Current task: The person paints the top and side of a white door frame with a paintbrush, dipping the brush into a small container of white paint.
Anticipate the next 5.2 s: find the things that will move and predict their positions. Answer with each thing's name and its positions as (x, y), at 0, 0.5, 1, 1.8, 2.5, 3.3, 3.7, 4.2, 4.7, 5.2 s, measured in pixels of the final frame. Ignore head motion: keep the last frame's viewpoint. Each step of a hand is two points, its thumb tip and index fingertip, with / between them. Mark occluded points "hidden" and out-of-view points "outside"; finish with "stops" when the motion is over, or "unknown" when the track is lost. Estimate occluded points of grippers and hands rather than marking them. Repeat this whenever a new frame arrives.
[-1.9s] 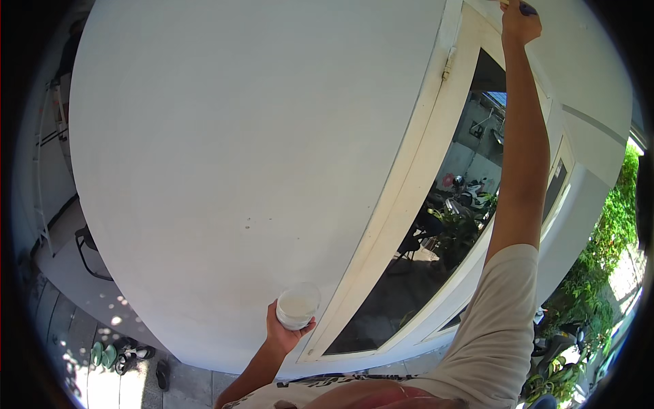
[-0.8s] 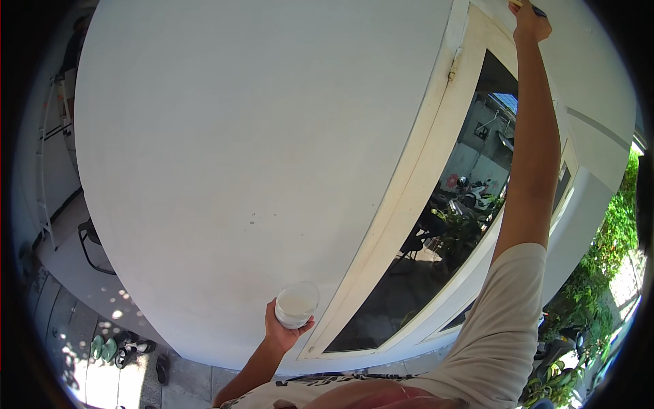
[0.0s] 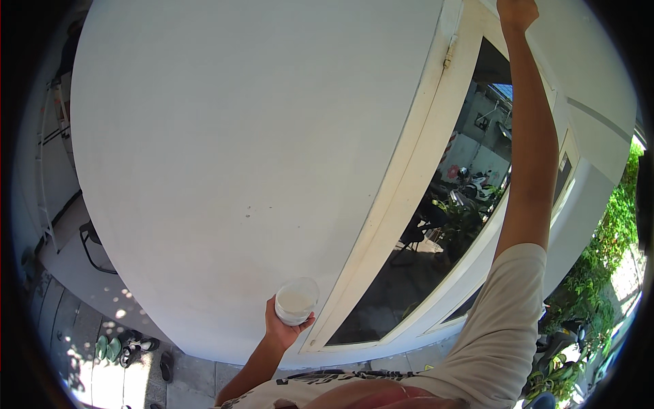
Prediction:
wooden paintbrush with blue handle tip: (535, 26) (530, 23) (521, 12) (529, 22) (533, 23) (530, 20) (533, 26) (537, 33) (523, 18) (509, 4)
right hand: outside (531, 14)/(537, 20) (528, 6)/(528, 12) (531, 15)/(536, 22) (530, 12)/(537, 17) (536, 20)/(532, 15) outside (538, 21)/(538, 21) outside outside/(524, 6)

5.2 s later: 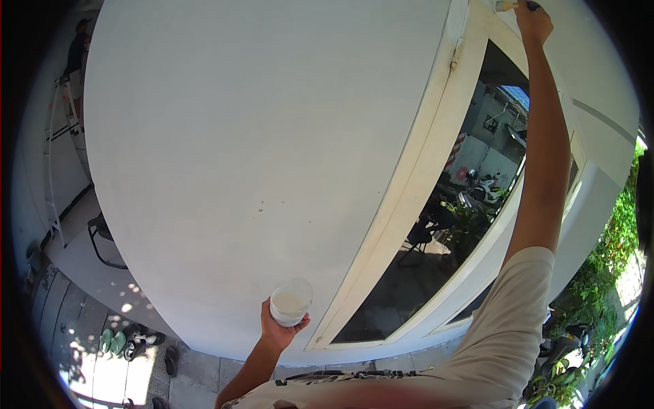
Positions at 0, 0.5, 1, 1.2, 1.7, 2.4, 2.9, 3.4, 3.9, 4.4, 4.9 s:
clear plastic container of white paint: (290, 303) (295, 302) (297, 302) (298, 307) (309, 325) (364, 367) (389, 377) (391, 378) (386, 378) (365, 342) (345, 309)
wooden paintbrush with blue handle tip: (514, 5) (544, 37) (531, 43) (523, 47) (373, 285) (384, 365) (417, 377) (426, 380) (423, 378) (405, 336) (457, 225)
left hand: (270, 298)/(292, 296) (275, 297)/(297, 295) (277, 297)/(300, 296) (278, 299)/(301, 298) (285, 311)/(307, 311) (346, 350)/(368, 349) (366, 362)/(390, 361) (369, 365)/(391, 364) (368, 365)/(388, 364) (345, 335)/(368, 337) (326, 301)/(347, 306)
right hand: (526, 1)/(529, 7) (546, 32)/(551, 41) outside (520, 37)/(515, 40) (398, 273)/(395, 271) (384, 362)/(388, 357) (423, 372)/(425, 367) (440, 371)/(441, 367) (430, 377)/(431, 373) (416, 327)/(415, 325) (469, 227)/(465, 228)

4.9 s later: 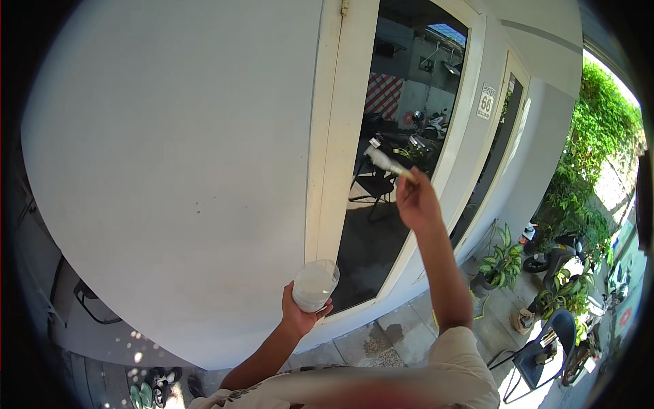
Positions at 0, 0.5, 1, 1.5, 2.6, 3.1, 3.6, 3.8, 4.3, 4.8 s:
clear plastic container of white paint: (315, 285) (315, 264) (321, 255) (326, 253) (318, 255) (320, 255) (315, 257) stops
wooden paintbrush with blue handle tip: (403, 171) outside outside hidden outside outside outside outside outside outside
left hand: (293, 283)/(316, 282) (297, 266)/(318, 261) (305, 257)/(325, 251) (310, 255)/(328, 249) (301, 257)/(321, 250) (304, 257)/(323, 251) (298, 259)/(316, 252) stops
right hand: (416, 170)/(412, 171) outside outside outside outside outside outside outside outside outside

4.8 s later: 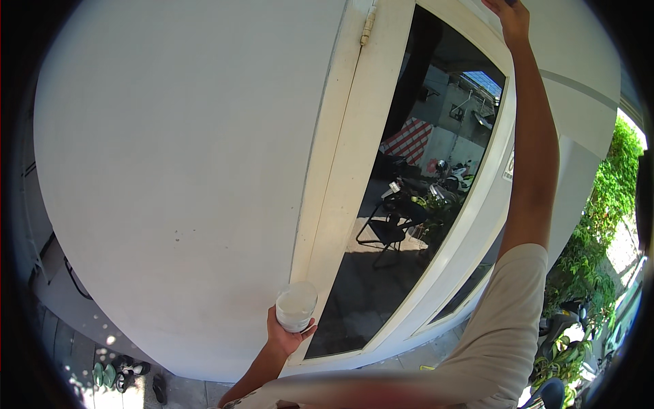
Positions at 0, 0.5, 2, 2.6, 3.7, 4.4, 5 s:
clear plastic container of white paint: (296, 307) (298, 307) (290, 308) (287, 309) (268, 312) (259, 314) (277, 312)
wooden paintbrush with blue handle tip: (505, 2) hidden outside (497, 4) hidden hidden hidden
left hand: (278, 306)/(298, 302) (281, 306)/(301, 303) (272, 306)/(294, 303) (268, 308)/(290, 304) (249, 308)/(271, 307) (240, 312)/(262, 309) (257, 311)/(280, 309)

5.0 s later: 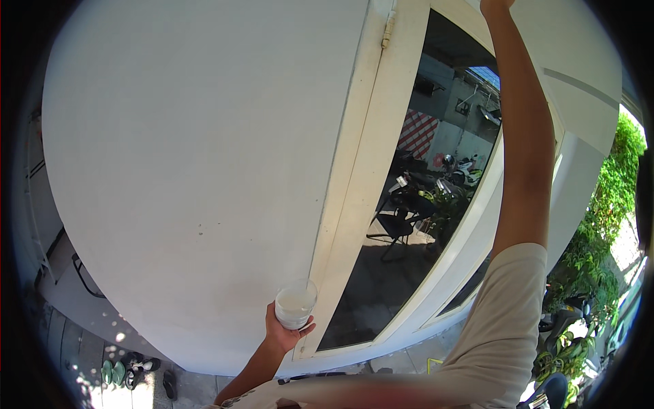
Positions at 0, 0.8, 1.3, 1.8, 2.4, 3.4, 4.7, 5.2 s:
clear plastic container of white paint: (295, 304) (325, 303) (321, 304) (307, 314) (282, 325) (272, 329) stops
wooden paintbrush with blue handle tip: hidden hidden (531, 42) (507, 69) (315, 295) (256, 318) (265, 317) (269, 315)
left hand: (276, 303)/(298, 300) (307, 302)/(327, 299) (305, 303)/(325, 300) (285, 309)/(312, 308) (255, 310)/(277, 307) (245, 311)/(272, 312) stops
right hand: outside outside (535, 35)/(540, 40) (507, 70)/(500, 66) (338, 277)/(339, 274) (258, 316)/(263, 312) (264, 311)/(273, 304) (264, 303)/(284, 301)

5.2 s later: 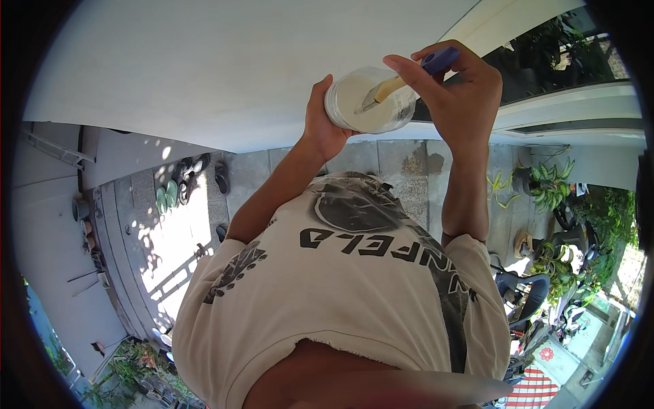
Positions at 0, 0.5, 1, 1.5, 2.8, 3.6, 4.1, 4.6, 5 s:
clear plastic container of white paint: (368, 100) (368, 102) (369, 108) hidden (364, 105) (372, 105) (443, 131) (465, 138) (470, 113)
wooden paintbrush with blue handle tip: (391, 86) (393, 90) (374, 102) (408, 81) (402, 95) (430, 101) (514, 156) (523, 149) hidden
right hand: (389, 64)/(418, 65) (389, 69)/(417, 71) (370, 98)/(380, 82) (438, 49)/(438, 45) (425, 74)/(429, 65) (442, 90)/(448, 84) (529, 146)/(528, 140) (546, 144)/(536, 142) unknown

